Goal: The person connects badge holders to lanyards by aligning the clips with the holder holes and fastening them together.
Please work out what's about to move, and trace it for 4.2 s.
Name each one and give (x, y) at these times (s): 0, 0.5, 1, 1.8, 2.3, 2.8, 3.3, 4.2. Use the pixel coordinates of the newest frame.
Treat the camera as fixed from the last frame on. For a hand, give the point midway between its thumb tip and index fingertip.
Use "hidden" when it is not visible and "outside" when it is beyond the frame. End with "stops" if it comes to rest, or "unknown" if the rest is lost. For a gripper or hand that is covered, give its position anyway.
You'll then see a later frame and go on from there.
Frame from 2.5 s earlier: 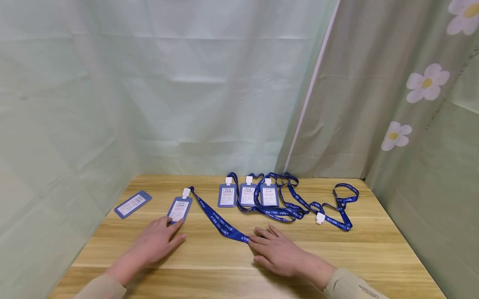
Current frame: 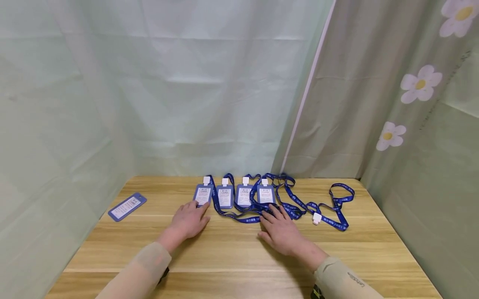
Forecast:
blue lanyard with white clip: (337, 208) (337, 208) (337, 208) (337, 208) (337, 202) (338, 202) (338, 201) (353, 204)
left hand: (200, 210) (198, 208) (213, 220) unknown
right hand: (251, 226) (256, 225) (277, 222) (308, 218) (310, 216) (311, 216) (310, 219) (367, 174)

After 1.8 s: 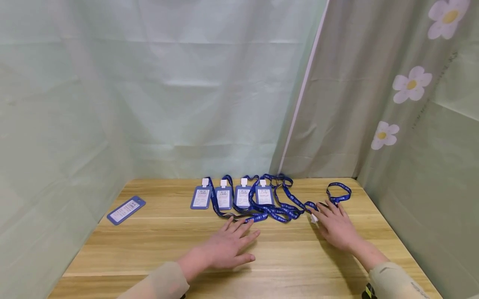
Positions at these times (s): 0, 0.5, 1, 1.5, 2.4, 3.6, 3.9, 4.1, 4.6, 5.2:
blue lanyard with white clip: (335, 200) (334, 200) (335, 200) (335, 199) (349, 201) (345, 225) stops
right hand: (306, 217) (308, 215) (309, 215) (309, 218) (363, 172) (290, 240) (287, 244) stops

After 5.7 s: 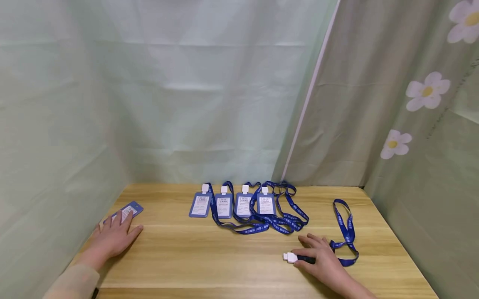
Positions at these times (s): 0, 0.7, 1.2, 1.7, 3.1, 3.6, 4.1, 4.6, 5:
blue lanyard with white clip: (348, 241) (348, 242) (347, 242) (347, 242) (347, 244) (343, 245) (339, 246) stops
blue badge holder: (126, 213) (131, 221) (146, 227) (177, 242) (215, 254) (228, 261) hidden hidden hidden
left hand: (127, 220) (130, 228) (143, 239) (173, 256) (195, 251) (209, 257) unknown
right hand: (284, 259) (284, 260) (283, 259) (284, 259) (281, 254) (276, 256) (271, 257) (268, 258) (266, 259)

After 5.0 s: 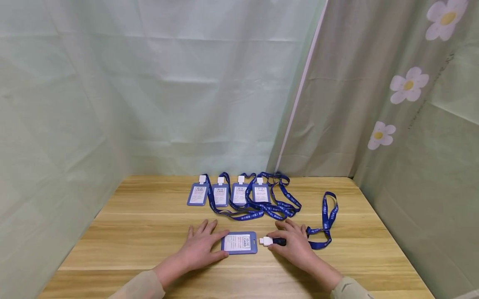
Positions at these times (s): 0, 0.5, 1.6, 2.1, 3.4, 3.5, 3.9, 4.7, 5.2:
blue lanyard with white clip: (325, 228) (323, 229) (322, 228) (322, 229) (319, 231) (318, 232) (288, 242) (273, 240) (267, 235)
blue badge holder: hidden (239, 243) hidden (240, 244) (235, 246) (233, 246) (216, 245) (196, 242) (188, 240)
right hand: (261, 243) (259, 243) (258, 245) (256, 245) (262, 245) (265, 245) (274, 244) (278, 238) (280, 238)

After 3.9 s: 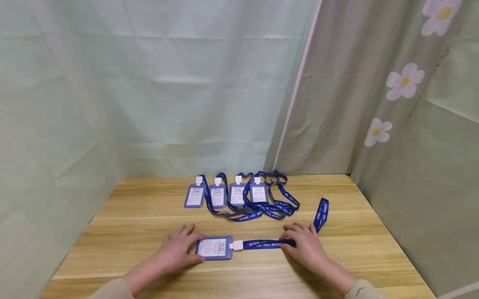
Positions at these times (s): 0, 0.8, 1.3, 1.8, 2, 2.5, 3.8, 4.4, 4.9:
blue lanyard with white clip: (287, 242) (272, 240) (266, 235) (258, 236) (257, 234) (249, 233) (208, 239) (206, 237) (205, 236)
blue badge holder: (214, 248) (194, 245) (185, 243) (177, 241) (175, 241) (168, 238) (149, 225) (149, 224) (153, 218)
left hand: (197, 249) (177, 247) (168, 245) (159, 244) (157, 244) (149, 242) (132, 236) (138, 240) (145, 239)
right hand: (273, 245) (277, 238) (279, 238) (276, 240) (277, 238) (273, 244) (210, 261) (224, 258) (219, 259)

